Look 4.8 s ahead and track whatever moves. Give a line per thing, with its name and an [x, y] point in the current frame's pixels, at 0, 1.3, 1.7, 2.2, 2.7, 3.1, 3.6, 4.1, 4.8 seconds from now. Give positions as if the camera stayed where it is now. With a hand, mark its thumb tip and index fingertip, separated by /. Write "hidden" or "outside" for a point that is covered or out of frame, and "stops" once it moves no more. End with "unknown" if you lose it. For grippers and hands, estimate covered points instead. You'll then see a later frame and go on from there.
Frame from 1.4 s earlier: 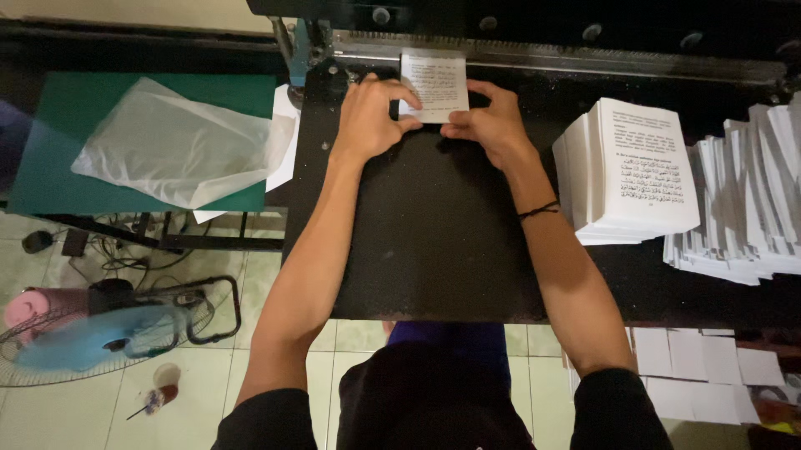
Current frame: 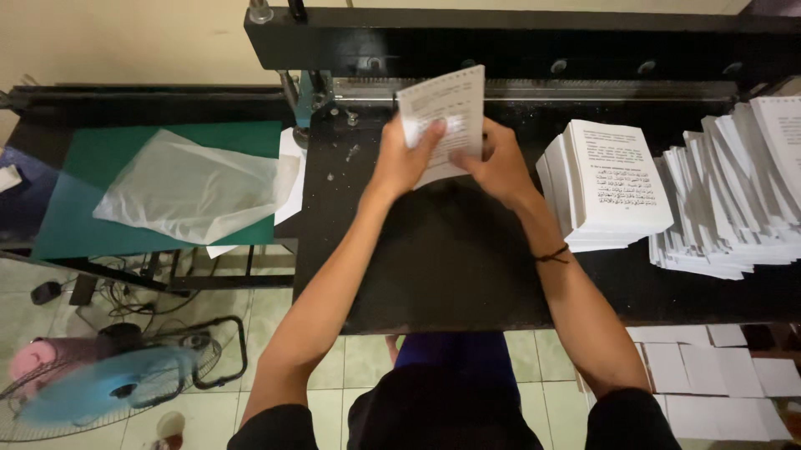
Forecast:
bundle of printed pages: [443, 125] [799, 182] outside stops
bundle of printed pages: [618, 175] [618, 175] [618, 175] [618, 175] [618, 175] [623, 169] [628, 162] [507, 141] [474, 156]
left hand: [448, 122]/[440, 103] [470, 158]/[482, 157] [492, 164]/[487, 156] [491, 169]/[490, 164] [490, 168]/[488, 165] [490, 167]/[487, 165] [490, 168]/[487, 165] [495, 138]/[483, 116] [467, 158]/[455, 138]
right hand: [446, 154]/[453, 130] [758, 232]/[798, 219] [795, 166]/[798, 144] [609, 220]/[597, 206] [608, 208]/[600, 191] [637, 174]/[649, 187] [628, 169]/[675, 155] [509, 154]/[530, 115] [473, 171]/[486, 148]

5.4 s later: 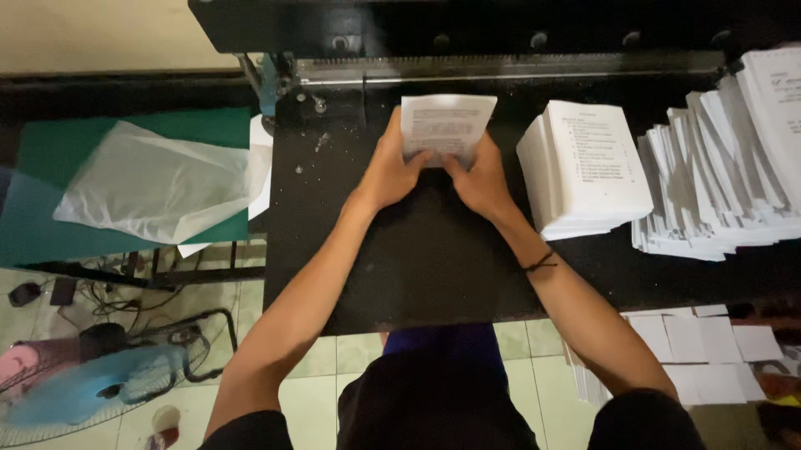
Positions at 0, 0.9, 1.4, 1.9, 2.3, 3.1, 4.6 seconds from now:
bundle of printed pages: [444, 129] [407, 125] [397, 104] [395, 104] [394, 104] [396, 105] outside
left hand: [432, 154]/[422, 113] [392, 155]/[357, 122] [391, 139]/[393, 130] [390, 141]/[389, 133] [381, 142]/[379, 132] [384, 143]/[384, 124] [495, 187]/[501, 153]
right hand: [446, 160]/[450, 129] [424, 142]/[444, 113] [411, 121]/[423, 98] [410, 130]/[420, 96] [410, 134]/[418, 97] [409, 120]/[424, 101] outside

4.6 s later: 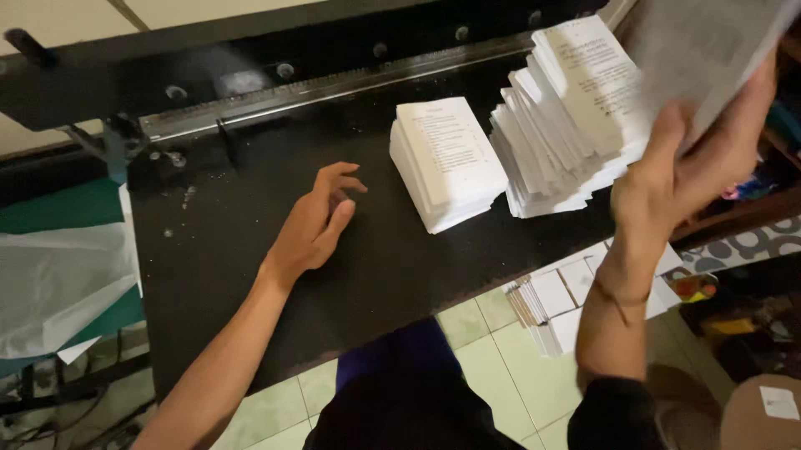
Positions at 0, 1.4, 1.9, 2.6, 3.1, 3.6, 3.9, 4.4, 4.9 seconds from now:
bundle of printed pages: [707, 63] [478, 120] [478, 120] [478, 120] [478, 120] hidden hidden hidden hidden
bundle of printed pages: [451, 148] [448, 143] [397, 121] [285, 148] [248, 154] [249, 140] stops
left hand: [351, 201]/[355, 166] [353, 203]/[357, 179] [338, 188]/[316, 141] [291, 174]/[269, 145] [267, 189]/[249, 175] [260, 178]/[256, 169] stops
right hand: [687, 99]/[765, 23] [449, 136]/[477, 120] [400, 121]/[440, 97] [319, 178]/[320, 150] [282, 159]/[296, 137] [280, 141]/[294, 121] [282, 163]/[290, 129] [285, 161]/[290, 127] [279, 152]/[293, 130]

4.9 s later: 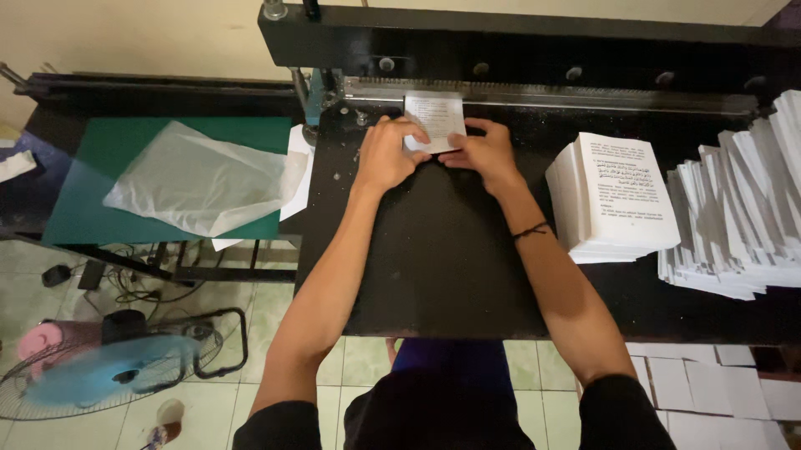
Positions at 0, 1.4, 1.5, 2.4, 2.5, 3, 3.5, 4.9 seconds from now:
bundle of printed pages: [436, 121] outside outside stops
bundle of printed pages: [628, 188] [628, 188] [628, 188] [622, 187] [621, 187] [633, 168] [480, 144] [461, 128]
left hand: [425, 159]/[427, 145] [521, 187]/[527, 158] [509, 184]/[516, 156] [503, 179]/[508, 155] [503, 179]/[509, 156] [509, 178]/[510, 153] [461, 123]/[427, 93] [451, 159]/[435, 136]
right hand: [448, 138]/[463, 123] [800, 179]/outside outside [636, 201]/[675, 206] [638, 202]/[676, 206] [649, 191]/[682, 190] [500, 156]/[512, 154] [477, 156]/[497, 126]

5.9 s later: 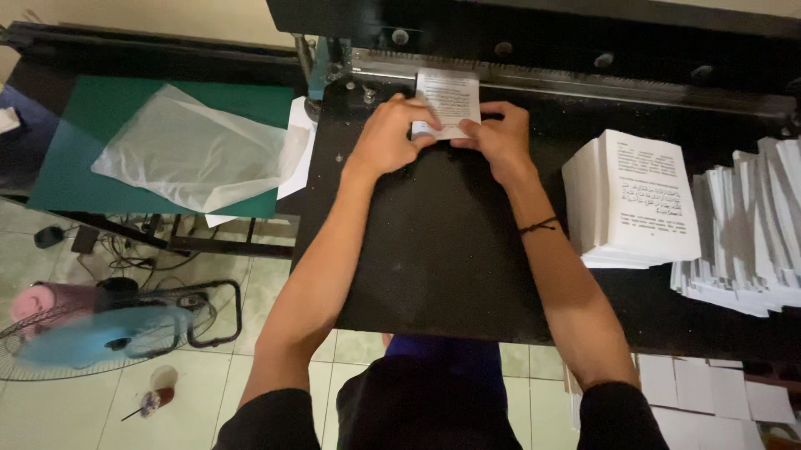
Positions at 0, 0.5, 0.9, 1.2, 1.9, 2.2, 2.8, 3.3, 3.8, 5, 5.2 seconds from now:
bundle of printed pages: [447, 104] [450, 107] [451, 105] [453, 108] [463, 109] [451, 93] outside outside stops
bundle of printed pages: [650, 194] [650, 194] [650, 194] [650, 194] [650, 194] [650, 194] [650, 194] [650, 194] [650, 192] [489, 131] [491, 136]
left hand: [438, 142]/[438, 134] [428, 147]/[428, 142] [430, 145]/[429, 140] [431, 148]/[429, 138] [450, 103]/[449, 85] [437, 115]/[433, 81] [518, 170]/[525, 160] [508, 165]/[515, 157] [508, 165]/[514, 155] [472, 148]/[462, 114] [474, 150]/[470, 125]
right hand: [463, 121]/[480, 109] [461, 121]/[480, 106] [463, 120]/[480, 104] [460, 121]/[479, 106] [446, 121]/[458, 102] [438, 146]/[464, 86] outside [678, 211]/[703, 204] [679, 205]/[707, 209] [490, 151]/[495, 131] [493, 153]/[494, 141]

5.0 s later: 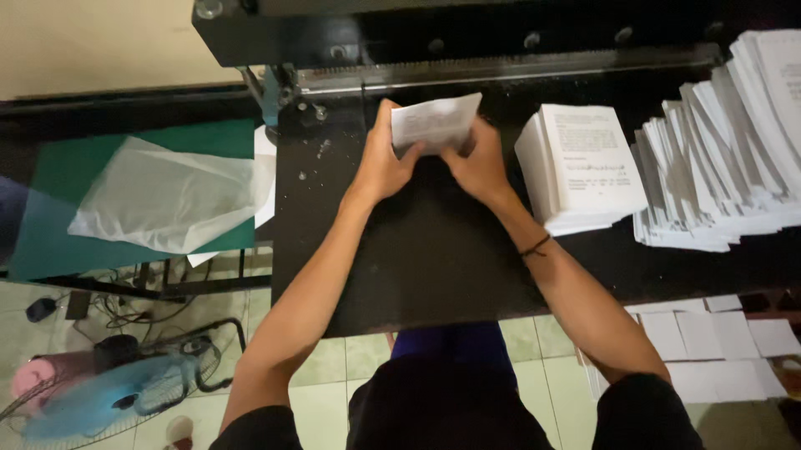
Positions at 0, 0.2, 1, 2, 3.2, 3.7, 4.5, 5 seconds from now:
bundle of printed pages: [434, 126] [438, 131] [404, 132] [395, 110] [411, 121] [552, 136] outside outside
left hand: [422, 145]/[405, 115] [424, 147]/[414, 124] [391, 140]/[368, 113] [386, 148]/[385, 145] [397, 115]/[398, 86] [428, 140]/[452, 118] [472, 168]/[480, 157] [472, 172]/[477, 159]
right hand: [438, 145]/[439, 126] [443, 147]/[441, 135] [429, 148]/[439, 125] [414, 127]/[426, 108] [418, 140]/[415, 107] [577, 174]/[583, 146] [615, 167]/[638, 161] [616, 165]/[637, 166]

